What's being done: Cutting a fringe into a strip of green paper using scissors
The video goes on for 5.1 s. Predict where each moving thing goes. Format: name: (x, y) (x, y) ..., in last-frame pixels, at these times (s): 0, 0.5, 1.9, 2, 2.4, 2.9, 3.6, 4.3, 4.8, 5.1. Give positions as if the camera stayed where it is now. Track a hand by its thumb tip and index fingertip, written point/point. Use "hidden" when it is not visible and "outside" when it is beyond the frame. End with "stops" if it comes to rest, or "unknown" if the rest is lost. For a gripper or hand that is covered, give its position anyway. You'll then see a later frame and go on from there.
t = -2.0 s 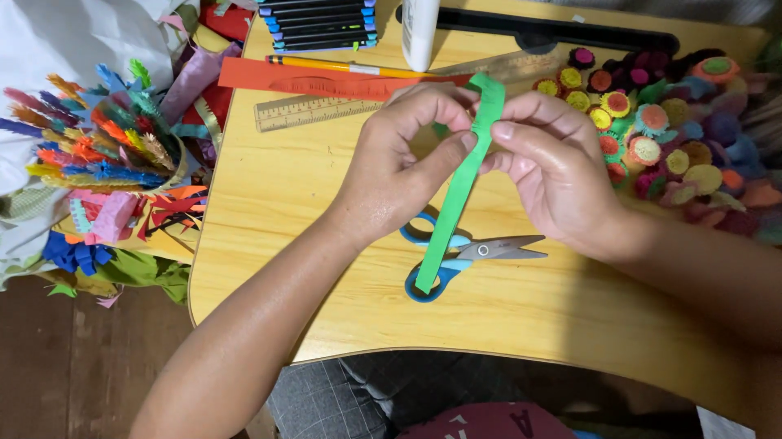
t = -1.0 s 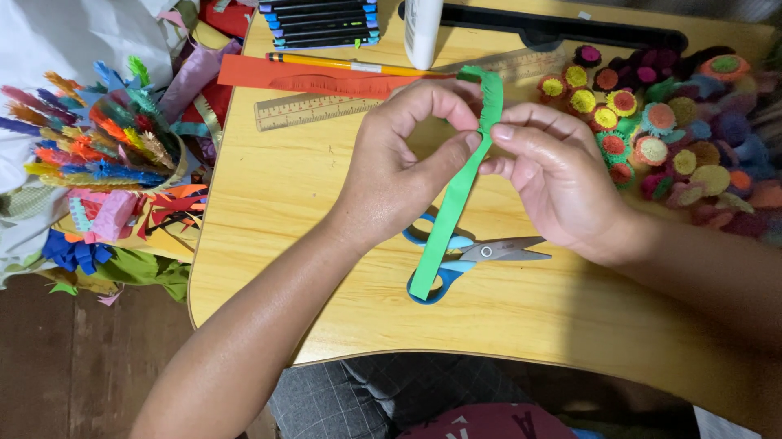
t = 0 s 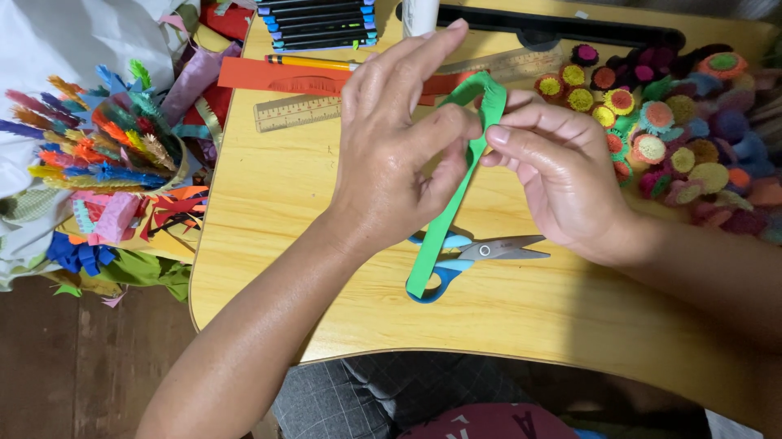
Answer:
green paper strip: (479, 146) (479, 145) (476, 141) (481, 141) (477, 135) (483, 142) (476, 143) (482, 140) (491, 120) (488, 117)
left hand: (453, 131)/(468, 140) (467, 142)/(473, 135) (466, 120)/(464, 115) (477, 131)/(469, 124) (476, 132)/(470, 125) (475, 139)/(475, 129) (466, 127)/(463, 118) (501, 176)/(453, 168) (538, 259)/(477, 215) (540, 264)/(481, 214)
right hand: (492, 137)/(489, 136) (494, 139)/(491, 127) (495, 133)/(493, 125) (495, 135)/(489, 127) (491, 141)/(488, 129) (494, 137)/(493, 130) (488, 141)/(486, 134) (504, 124)/(503, 126) (503, 119)/(506, 118) (497, 124)/(499, 125)

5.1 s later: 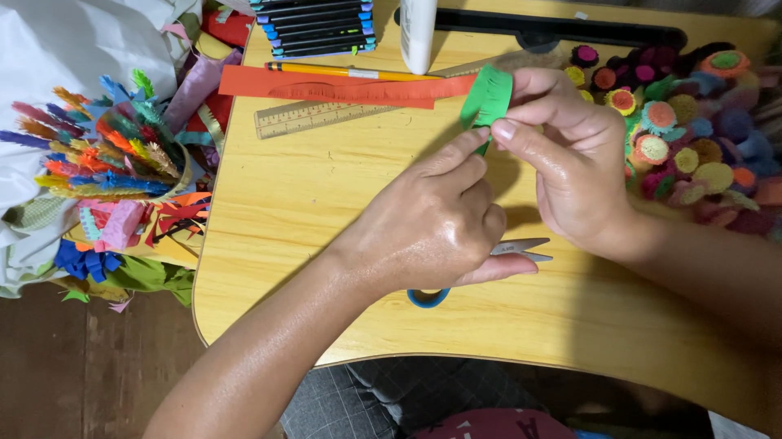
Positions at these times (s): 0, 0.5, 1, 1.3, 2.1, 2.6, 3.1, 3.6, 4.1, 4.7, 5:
green paper strip: (486, 119) (484, 125) (486, 126) (482, 134) (474, 142) (472, 141) (475, 140) (472, 141) (469, 144) (472, 137) (470, 146)
left hand: (541, 266)/(481, 216) (544, 276)/(479, 213) (542, 277)/(478, 212) (485, 138)/(441, 153) (462, 121)/(468, 138) (467, 127)/(468, 141) (468, 130)/(462, 146) (463, 118)/(461, 146) (454, 123)/(463, 136) (474, 143)/(460, 150) (465, 147)/(462, 144)
right hand: (496, 126)/(497, 127) (493, 131)/(493, 135) (494, 131)/(490, 130) (499, 132)/(492, 122) (490, 138)/(485, 135) (485, 142)/(483, 137) (490, 135)/(480, 133) (482, 142)/(474, 139) (477, 147)/(479, 147) stops

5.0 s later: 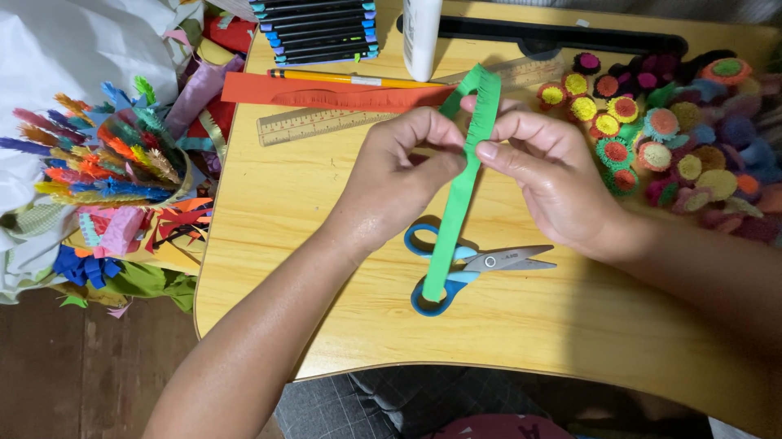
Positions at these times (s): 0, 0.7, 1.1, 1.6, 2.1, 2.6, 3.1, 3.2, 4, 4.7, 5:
green paper strip: (472, 154) (472, 155) (473, 155) (471, 155) (476, 155) (476, 153) (471, 154) (470, 155) (474, 142) (500, 136) (496, 137)
left hand: (467, 155)/(464, 152) (463, 157)/(464, 156) (466, 154)/(468, 153) (458, 146)/(461, 151) (471, 150)/(467, 154) (468, 142)/(471, 146) (473, 130)/(471, 147) (468, 136)/(471, 144) (476, 148)/(471, 143) (484, 145)/(476, 138) (474, 141)/(470, 141)
right hand: (480, 150)/(482, 154) (482, 154)/(483, 152) (481, 155)/(482, 153) (480, 155)/(485, 150) (485, 154)/(488, 145) (489, 150)/(491, 140) (480, 159)/(481, 150) (479, 162)/(482, 152) (524, 107)/(492, 123) (511, 149)/(495, 106) (504, 143)/(504, 118)

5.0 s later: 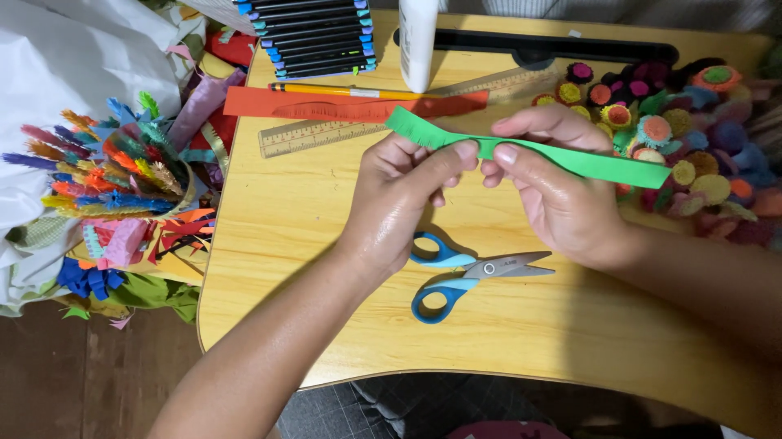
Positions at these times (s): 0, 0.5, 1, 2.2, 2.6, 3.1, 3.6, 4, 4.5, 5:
green paper strip: (491, 148) (515, 110) (517, 104) (573, 75) (603, 70) (573, 100) (558, 108) stops
blue-handled scissors: (477, 271) (477, 271) (477, 271) (479, 153) (505, 167) stops
left hand: (470, 152)/(466, 152) (455, 193)/(435, 193) (417, 278)/(439, 257) (490, 217)/(485, 167) (492, 233)/(496, 204) (495, 222)/(504, 172) (484, 223)/(499, 182) (483, 223)/(495, 187) (487, 225)/(494, 200) (487, 220)/(492, 201)
right hand: (500, 153)/(499, 129) (515, 117)/(520, 97) (511, 106)/(507, 87) (557, 75)/(566, 59) (588, 68)/(601, 51) (552, 108)/(572, 87) (539, 117)/(557, 96) stops

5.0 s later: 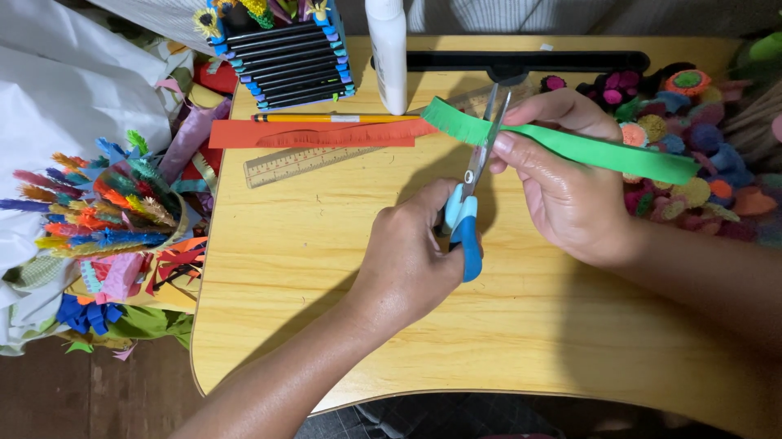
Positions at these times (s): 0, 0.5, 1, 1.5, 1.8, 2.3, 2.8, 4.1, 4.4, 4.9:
left hand: (462, 239)/(465, 219) (465, 243)/(467, 221) (457, 239)/(462, 228) (462, 242)/(464, 226) (466, 246)/(462, 228) (461, 245)/(463, 226) (461, 246)/(457, 232) (457, 242)/(456, 226) (458, 247)/(461, 230) (457, 240)/(452, 232)

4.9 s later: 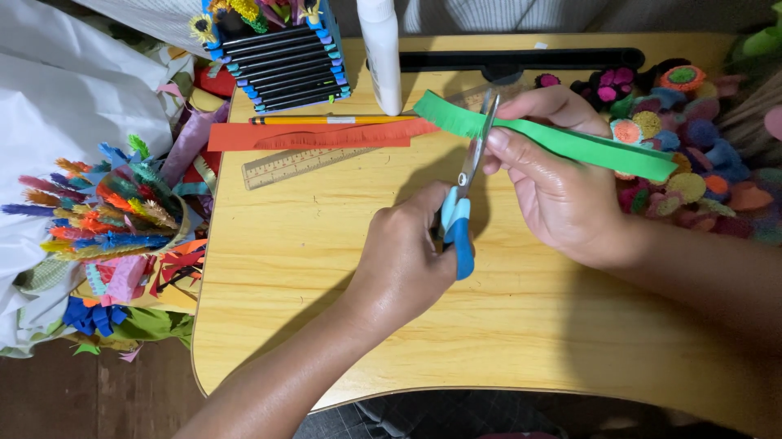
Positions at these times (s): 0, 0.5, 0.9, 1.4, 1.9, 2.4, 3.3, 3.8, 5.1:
left hand: (454, 238)/(449, 231) (451, 235)/(448, 228) (450, 237)/(452, 223) (453, 245)/(453, 225) (456, 251)/(452, 235) (456, 250)/(452, 231) (455, 249)/(452, 232) (458, 251)/(453, 235) (462, 255)/(459, 233)

